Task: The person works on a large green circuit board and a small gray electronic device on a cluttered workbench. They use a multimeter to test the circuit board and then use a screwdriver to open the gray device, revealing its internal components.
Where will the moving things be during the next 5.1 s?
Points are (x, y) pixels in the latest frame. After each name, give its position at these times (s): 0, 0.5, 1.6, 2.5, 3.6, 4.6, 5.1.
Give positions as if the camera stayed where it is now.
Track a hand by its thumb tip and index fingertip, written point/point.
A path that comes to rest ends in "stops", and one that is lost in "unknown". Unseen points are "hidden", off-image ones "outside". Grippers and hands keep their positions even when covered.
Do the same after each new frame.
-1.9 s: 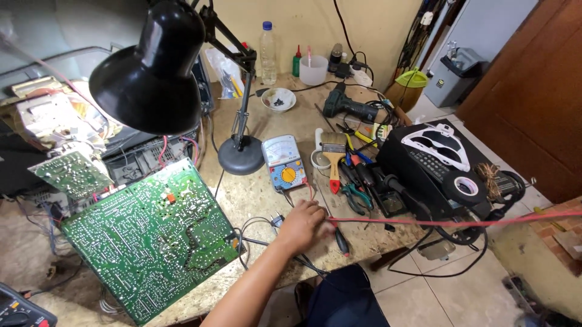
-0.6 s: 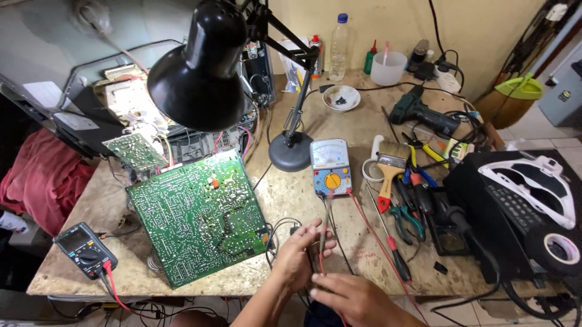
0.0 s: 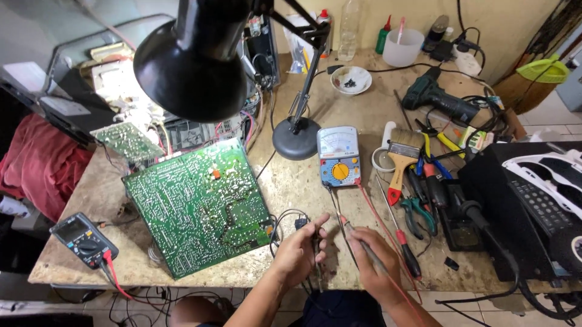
gray analog multimeter: (338, 157) (338, 157) (336, 157) (338, 158) (337, 149) (339, 163) (334, 168)
red-lead test probe: (356, 238) (340, 253) (328, 263) (329, 265) (302, 197) hidden hidden
black-lead test probe: (316, 251) (310, 253) (302, 254) (304, 255) (308, 196) hidden hidden
left hand: (315, 227)/(329, 219) (318, 228)/(321, 233) (317, 229)/(315, 236) (316, 229)/(317, 236) (353, 158)/(313, 135) (324, 147)/(351, 144) (313, 148)/(352, 147)
right hand: (354, 246)/(347, 238) (348, 266)/(334, 249) (351, 161)/(356, 163) (355, 166)/(359, 165) (398, 227)/(404, 214) (399, 246)/(406, 236) (403, 252)/(410, 245)

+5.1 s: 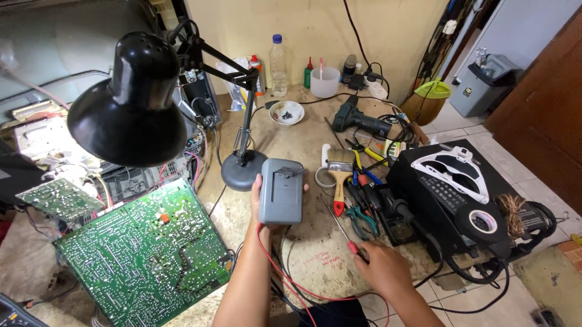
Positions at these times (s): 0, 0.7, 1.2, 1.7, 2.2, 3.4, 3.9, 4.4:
gray analog multimeter: (281, 192) (294, 205) stops
gray multimeter back cover: (282, 192) (295, 205) stops
red and black screwdriver: (352, 246) (379, 217) (358, 187) (305, 156) (289, 145) stops
left hand: (259, 176)/(294, 170) (284, 180)/(302, 189) (283, 183)/(294, 189) (273, 194)/(271, 188) (291, 171)/(292, 167) (292, 167)/(294, 163) (285, 171)/(289, 167) (293, 168)/(292, 162)
right hand: (354, 257)/(359, 249) (389, 229)/(383, 210) (365, 189)/(361, 185) (301, 151)/(302, 120) (280, 139)/(281, 108) (283, 138)/(280, 111) (282, 111)/(279, 129) (295, 106)/(276, 128)

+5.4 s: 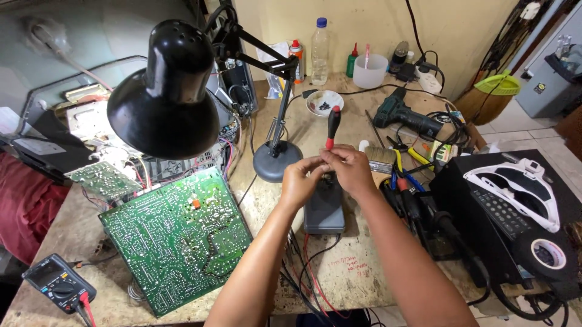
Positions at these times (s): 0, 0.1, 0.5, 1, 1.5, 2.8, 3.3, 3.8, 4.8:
gray analog multimeter: (324, 207) (324, 207) (324, 207) (324, 207) (324, 207) (324, 207) (321, 196) (317, 207) (321, 225)
gray multimeter back cover: (324, 207) (324, 207) (324, 207) (324, 207) (324, 207) (324, 207) (324, 194) (322, 205) (328, 226)
red and black screwdriver: (330, 142) (328, 145) (328, 146) (327, 144) (328, 147) (349, 181) (346, 185) (340, 192) (340, 192)
left hand: (329, 166)/(327, 160) (331, 166)/(331, 162) (331, 167)/(322, 167) (329, 168)/(327, 163) (330, 174)/(322, 166) (291, 195)/(289, 193) (302, 195)/(306, 194) (311, 194)/(314, 185) (320, 207)/(323, 197)
right hand: (320, 152)/(321, 153) (319, 155)/(316, 154) (314, 157)/(325, 152) (323, 154)/(321, 153) (323, 155)/(318, 158) (349, 191)/(352, 189) (303, 209)/(336, 187) (311, 220)/(323, 193) (311, 226)/(318, 213)

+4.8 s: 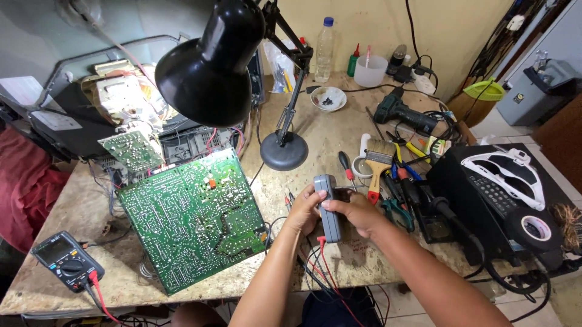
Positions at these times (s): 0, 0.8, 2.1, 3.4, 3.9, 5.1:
gray analog multimeter: (326, 209) (335, 226) (321, 216) (321, 234) (316, 233) (318, 227)
gray multimeter back cover: (333, 209) (342, 226) (363, 209) (326, 159) stops
left hand: (326, 191)/(327, 183) (341, 237)/(332, 185) (299, 195)/(318, 198) (282, 218)/(293, 215) (283, 213)/(296, 211) (289, 209)/(303, 206)
right hand: (320, 205)/(324, 196) (375, 216)/(378, 171) (369, 173)/(348, 174) (337, 173)/(335, 164) (342, 192)/(339, 187) (334, 208)/(329, 206)

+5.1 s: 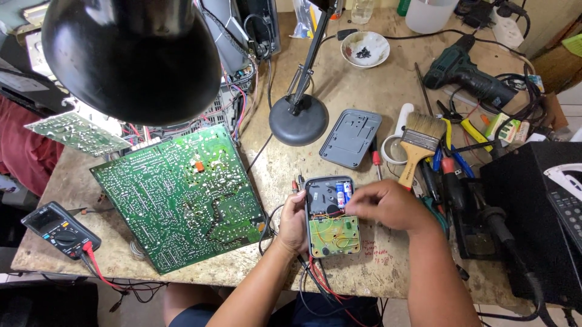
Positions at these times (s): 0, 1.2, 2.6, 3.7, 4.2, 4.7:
gray analog multimeter: (332, 216) (337, 222) (333, 234) (354, 209) (352, 209) (352, 217)
red-lead test probe: (296, 186) (296, 186) (296, 186) (296, 186) (299, 197) (302, 207)
black-lead test probe: (301, 183) (301, 183) (301, 183) hidden hidden (309, 203)
left hand: (299, 193)/(316, 190) (310, 196)/(328, 175) (318, 210)/(332, 179) (358, 187)/(341, 169) (326, 189)/(328, 173) (308, 180)/(295, 170)
right hand: (351, 208)/(345, 205) (345, 208)/(341, 182) (345, 207)/(333, 182) (374, 239)/(379, 223) (384, 229)/(382, 212) (378, 208)/(374, 192)

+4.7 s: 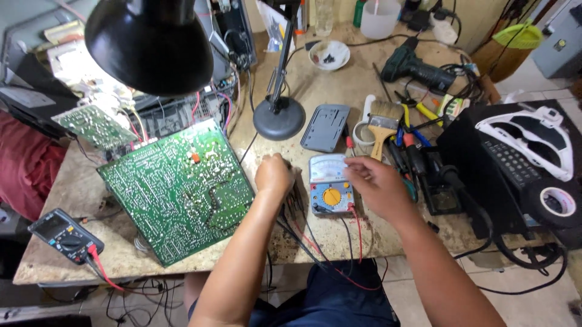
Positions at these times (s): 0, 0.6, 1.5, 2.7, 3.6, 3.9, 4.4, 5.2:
red-lead test probe: (289, 195) (289, 186) (277, 239) (300, 222) hidden hidden hidden hidden
black-lead test probe: (296, 193) (296, 187) (301, 235) (310, 234) hidden hidden hidden hidden
left hand: (293, 172)/(280, 164) (293, 171)/(285, 164) (284, 212)/(284, 215) (300, 200)/(289, 187) (317, 158)/(328, 169) (312, 161)/(309, 163) (340, 162)/(316, 160) (325, 151)/(313, 158)
right hand: (350, 175)/(345, 163) (292, 180)/(288, 166) (340, 184)/(337, 179) (349, 187)/(350, 179) (330, 195)/(328, 177) (435, 223)/(439, 203) outside outside

